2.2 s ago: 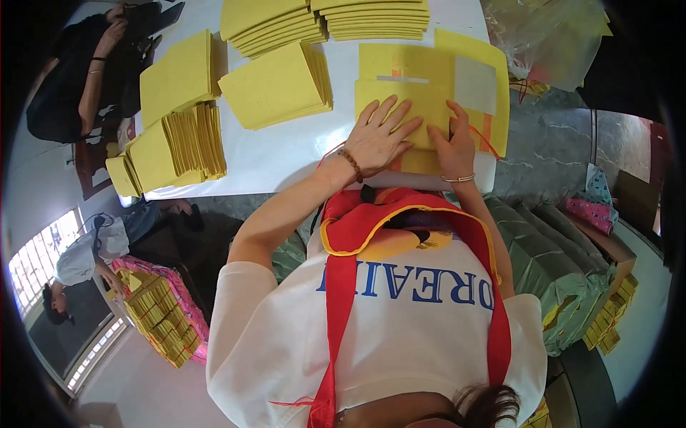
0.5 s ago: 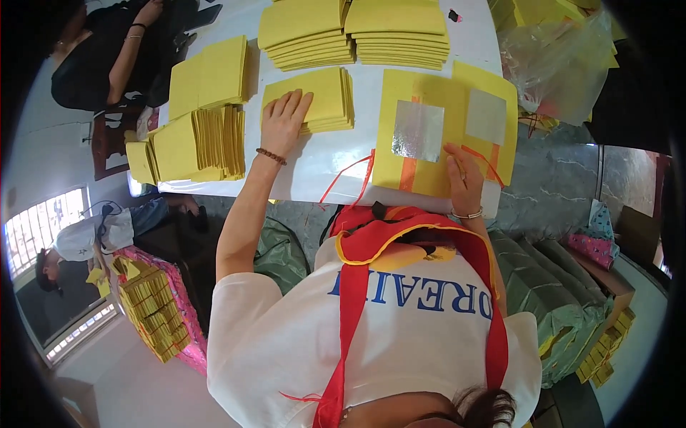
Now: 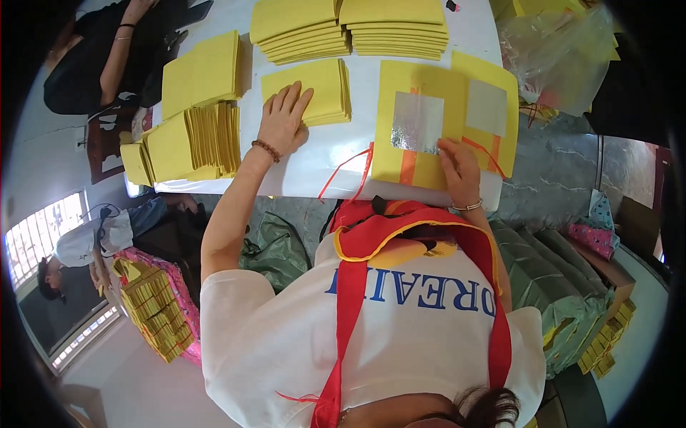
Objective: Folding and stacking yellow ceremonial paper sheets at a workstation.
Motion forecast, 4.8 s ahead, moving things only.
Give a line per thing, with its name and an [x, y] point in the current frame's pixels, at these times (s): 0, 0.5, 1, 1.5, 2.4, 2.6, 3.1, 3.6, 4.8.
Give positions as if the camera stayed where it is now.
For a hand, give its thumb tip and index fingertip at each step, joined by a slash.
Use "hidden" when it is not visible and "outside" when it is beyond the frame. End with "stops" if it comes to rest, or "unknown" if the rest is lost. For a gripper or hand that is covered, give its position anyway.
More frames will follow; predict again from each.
yellow ceremonial paper with silver foil: [418, 123] [418, 123] [417, 123] [418, 123] [417, 123] [417, 123] [420, 118] [416, 148] [417, 126]
left hand: [298, 125]/[309, 91] [300, 123]/[306, 85] [383, 178]/[392, 157] [386, 169]/[384, 163] [382, 150]/[382, 154] [382, 149]/[383, 152] [369, 140]/[391, 119] [371, 164]/[389, 156] [381, 126]/[375, 128]
right hand: [445, 155]/[442, 143] [445, 157]/[445, 142] [439, 160]/[438, 148] [461, 148]/[445, 148] [442, 165]/[442, 148] [444, 162]/[443, 148] [450, 155]/[445, 145] [445, 186]/[444, 169] [442, 140]/[450, 123]

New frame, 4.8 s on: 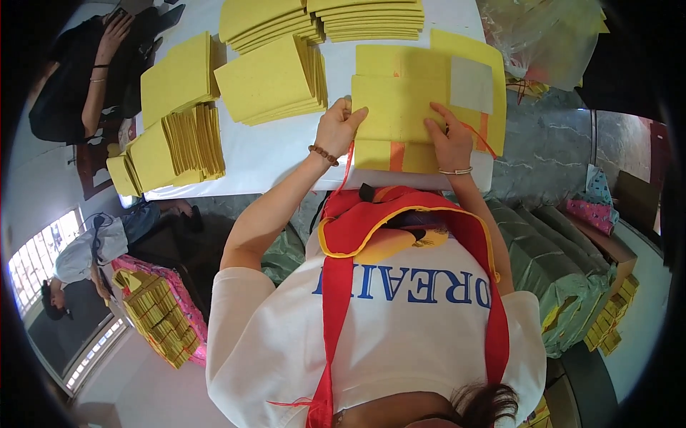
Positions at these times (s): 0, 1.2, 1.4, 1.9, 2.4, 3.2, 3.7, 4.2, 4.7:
yellow ceremonial paper with silver foil: [400, 109] [400, 109] [399, 107] [281, 79] [281, 81] [275, 79] [270, 77] stops
left hand: [362, 112]/[357, 114] [403, 145]/[411, 111] [399, 139]/[412, 110] [273, 109]/[284, 81] [269, 109]/[285, 79] [275, 119]/[282, 77] [376, 169]/[391, 146] [376, 147]/[373, 143] [375, 143]/[373, 141]
right hand: [427, 121]/[434, 103] [403, 154]/[419, 116] [428, 140]/[432, 109] [455, 133]/[459, 101] [444, 137]/[440, 115] [432, 140]/[428, 124] [427, 138]/[426, 122] [453, 119]/[430, 118] [456, 119]/[431, 118]

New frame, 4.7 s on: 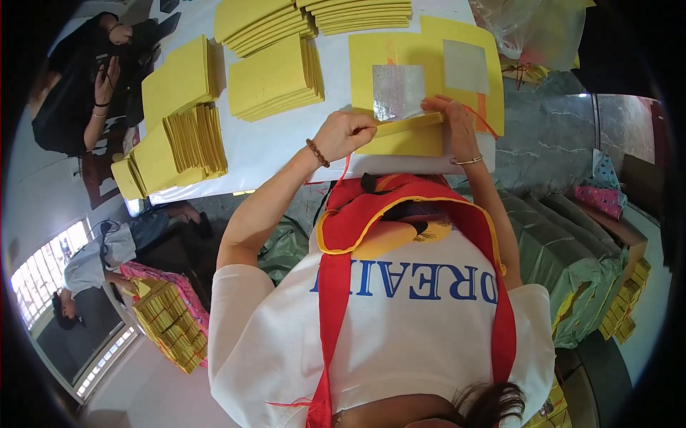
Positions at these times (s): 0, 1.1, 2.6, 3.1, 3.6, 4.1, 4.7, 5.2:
yellow ceremonial paper with silver foil: [398, 91] [403, 99] [396, 95] [395, 96] [396, 97] [378, 82] [270, 74] [272, 76]
left hand: [373, 130]/[372, 128] [350, 129]/[374, 113] [377, 104]/[370, 81] [406, 122]/[406, 95] [396, 130]/[406, 102] [359, 105]/[376, 73] [260, 99]/[271, 67] [276, 114]/[278, 75]
right hand: [452, 101]/[428, 102] [440, 132]/[439, 116] [424, 106]/[434, 85] [411, 133]/[420, 102] [403, 150]/[415, 114] [470, 112]/[469, 86] [443, 124]/[433, 109] [431, 124]/[424, 113]

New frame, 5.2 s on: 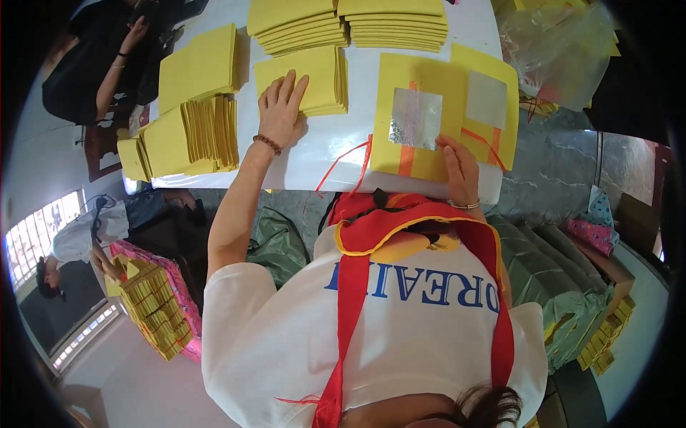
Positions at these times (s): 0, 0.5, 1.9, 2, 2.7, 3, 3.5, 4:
left hand: [295, 117]/[304, 78] [290, 115]/[302, 72] [388, 152]/[389, 150] [388, 151]/[389, 150] [390, 144]/[391, 145] [390, 144]/[392, 145] [370, 134]/[400, 122] [378, 153]/[383, 142]
right hand: [447, 150]/[441, 139] [442, 153]/[441, 140] [460, 144]/[445, 134] [456, 147]/[445, 134] [442, 154]/[445, 132] [441, 155]/[444, 132] [449, 155]/[446, 141] [441, 174]/[445, 161]

